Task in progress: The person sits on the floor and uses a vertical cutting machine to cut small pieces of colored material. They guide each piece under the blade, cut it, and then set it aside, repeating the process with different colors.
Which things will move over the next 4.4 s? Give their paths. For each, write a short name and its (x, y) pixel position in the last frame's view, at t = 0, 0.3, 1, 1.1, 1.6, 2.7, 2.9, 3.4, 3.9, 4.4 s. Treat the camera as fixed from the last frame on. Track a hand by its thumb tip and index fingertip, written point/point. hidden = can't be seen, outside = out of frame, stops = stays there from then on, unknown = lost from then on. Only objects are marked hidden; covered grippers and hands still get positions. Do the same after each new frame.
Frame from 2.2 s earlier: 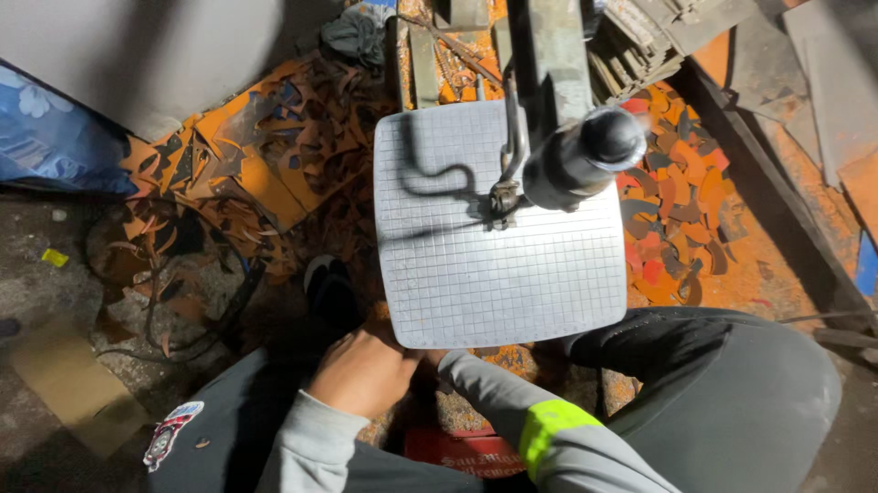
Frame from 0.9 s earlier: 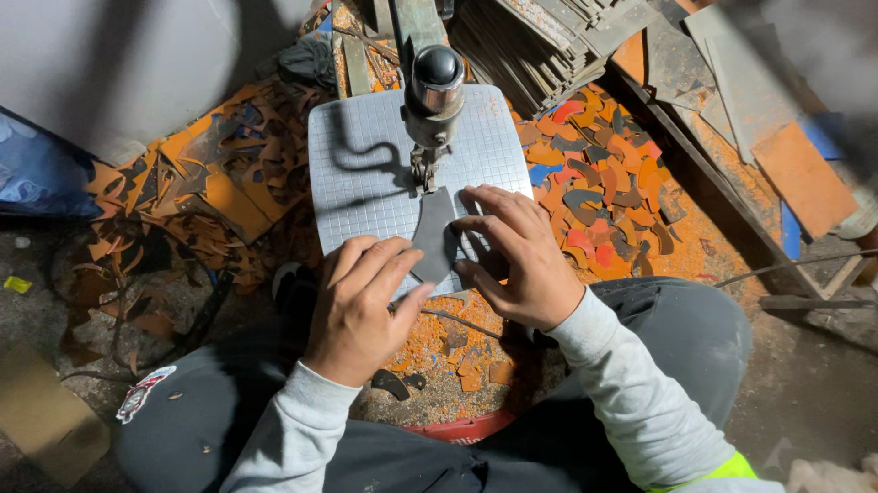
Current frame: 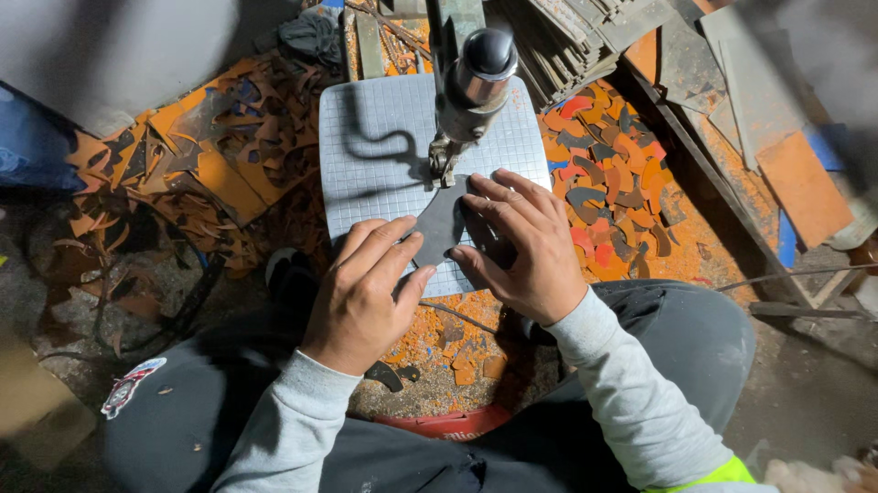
dark gray curved piece: (440, 225) (440, 223) (441, 220) (441, 219) (441, 219) (444, 215) (445, 214) (447, 210) (450, 206) (452, 200)
left hand: (428, 274)/(418, 237) (429, 273)/(419, 236) (435, 268)/(423, 239) (437, 267)/(425, 240) (439, 265)/(424, 239) (424, 252)/(422, 240) (426, 249)/(424, 237) (435, 244)/(431, 236) (439, 243)/(434, 236) (439, 246)/(437, 229)

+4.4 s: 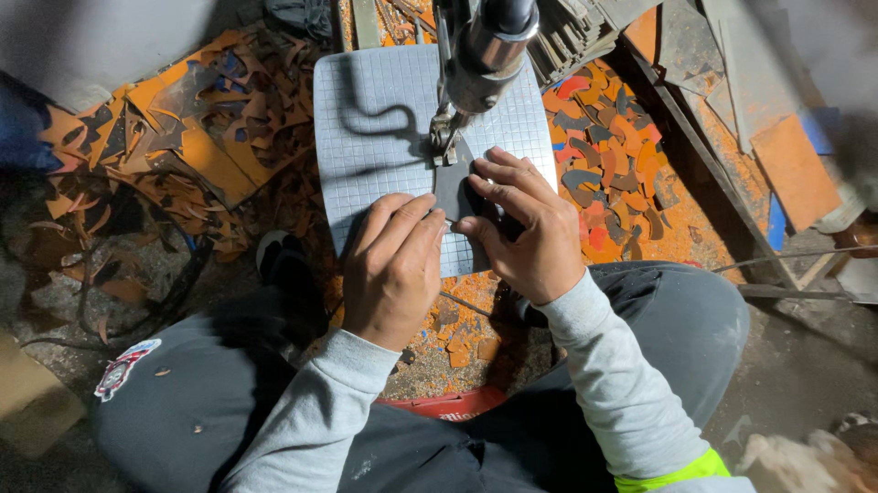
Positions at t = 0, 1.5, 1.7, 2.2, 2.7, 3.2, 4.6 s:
dark gray curved piece: (454, 181) (462, 158) (462, 157) (461, 148) (462, 142) (461, 137) (431, 110)
left hand: (439, 228)/(439, 211) (403, 162)/(422, 125) (401, 163)/(420, 130) (399, 161)/(417, 130) (399, 161)/(416, 130) (397, 157)/(415, 127) (389, 151)/(406, 128)
right hand: (462, 225)/(473, 179) (475, 201)/(481, 168) (476, 199)/(482, 167) (475, 192)/(482, 162) (479, 183)/(485, 156) (482, 174)/(487, 150) (483, 154)/(483, 131)

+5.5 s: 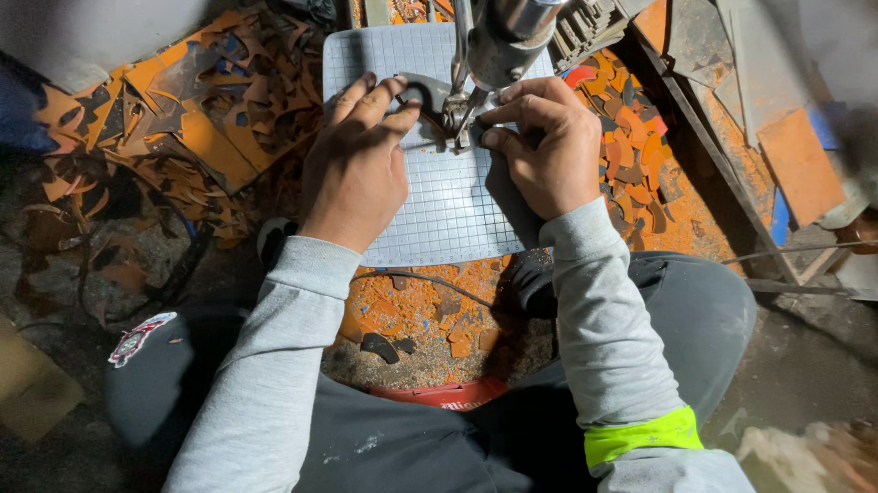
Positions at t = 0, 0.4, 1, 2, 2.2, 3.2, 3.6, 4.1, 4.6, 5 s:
dark gray curved piece: (434, 93) (430, 90) (430, 87) (425, 76) hidden hidden hidden hidden hidden hidden
dark gray curved piece: (380, 346) (380, 346) (380, 346) (380, 346) (380, 346) hidden hidden hidden (467, 209) (466, 196)
left hand: (393, 136)/(410, 114) (395, 136)/(409, 110) (390, 134)/(406, 109) (393, 139)/(407, 108) (373, 144)/(382, 126) (382, 306)/(377, 313) (405, 324)/(404, 325) (433, 356)/(427, 357) (443, 241)/(430, 200) (430, 226)/(433, 209)
right hand: (490, 139)/(489, 116) (487, 135)/(488, 112) (486, 125)/(496, 104) (500, 106)/(490, 104) (537, 119)/(521, 104) (406, 316)/(410, 308) (399, 290)/(409, 308) (355, 303)/(364, 297) (495, 208)/(507, 187) (489, 217)/(501, 173)

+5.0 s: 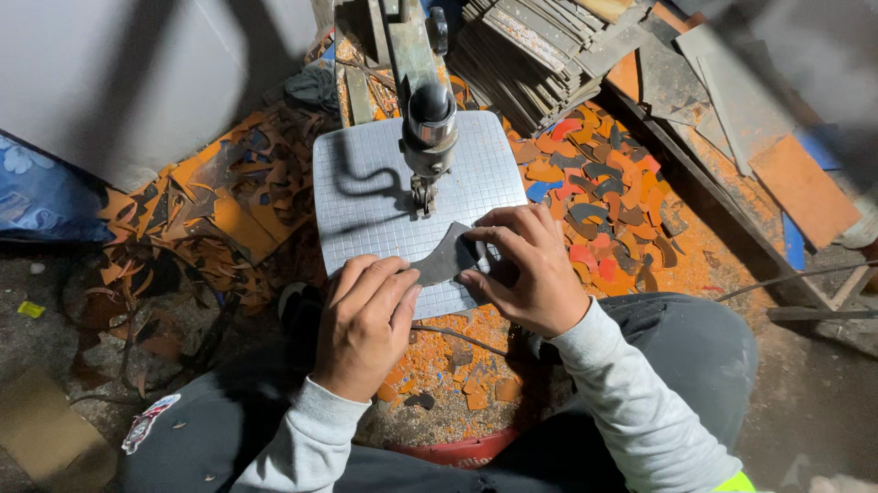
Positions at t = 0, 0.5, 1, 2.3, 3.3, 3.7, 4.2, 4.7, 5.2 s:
dark gray curved piece: (444, 257) (443, 249) (439, 246) (442, 253) (438, 241) (437, 238) stops
right hand: (468, 275)/(472, 235) (466, 265)/(466, 230) (463, 261)/(461, 223) (463, 270)/(475, 221) (463, 260)/(460, 219) (458, 260)/(458, 215) (456, 258)/(454, 213) (457, 254)/(455, 210) (457, 250)/(455, 207)

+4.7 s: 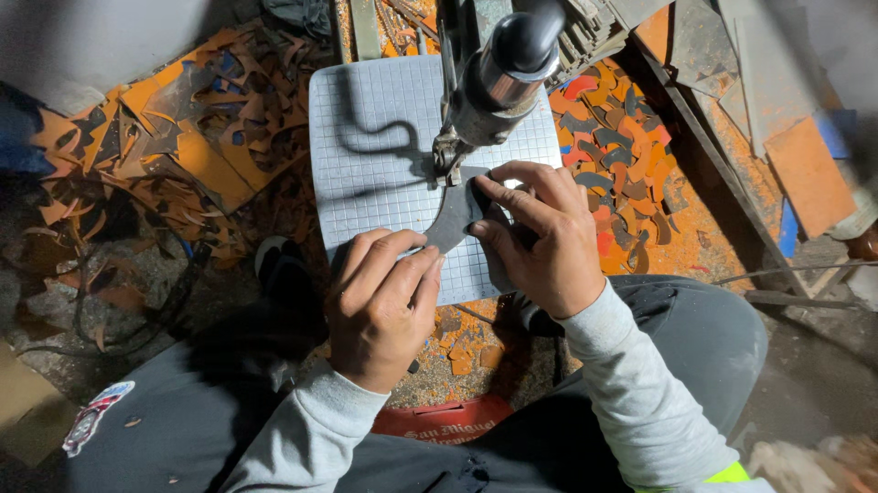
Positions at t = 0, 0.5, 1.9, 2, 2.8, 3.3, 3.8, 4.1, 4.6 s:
dark gray curved piece: (457, 211) (457, 208) (456, 207) (456, 206) (458, 200) stops
left hand: (435, 260)/(432, 248) (438, 258)/(432, 247) (443, 255)/(438, 244) (444, 254)/(439, 243) (437, 258)/(436, 238) (446, 275)/(442, 238) stops

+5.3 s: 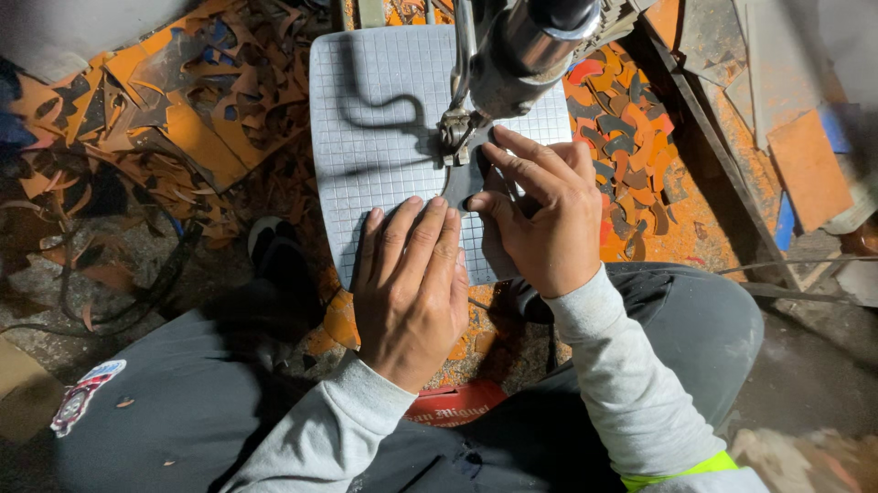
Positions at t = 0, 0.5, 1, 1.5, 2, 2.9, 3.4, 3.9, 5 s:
dark gray curved piece: (468, 171) (465, 171) (465, 167) (467, 169) (468, 160) (462, 145) (460, 135) (450, 110) (440, 100)
left hand: (458, 258)/(452, 211) (460, 258)/(452, 207) (463, 257)/(452, 200) (415, 185)/(417, 115) (406, 166)/(412, 92) (399, 162)/(428, 122) (397, 161)/(426, 122) (398, 164)/(423, 122) (422, 131)/(420, 130)
right hand: (470, 199)/(488, 146) (473, 198)/(486, 141) (474, 194)/(483, 141) (463, 213)/(483, 168) (462, 208)/(481, 160) (474, 196)/(482, 149) (476, 186)/(481, 142) (481, 183)/(480, 138) (481, 170)/(480, 131)

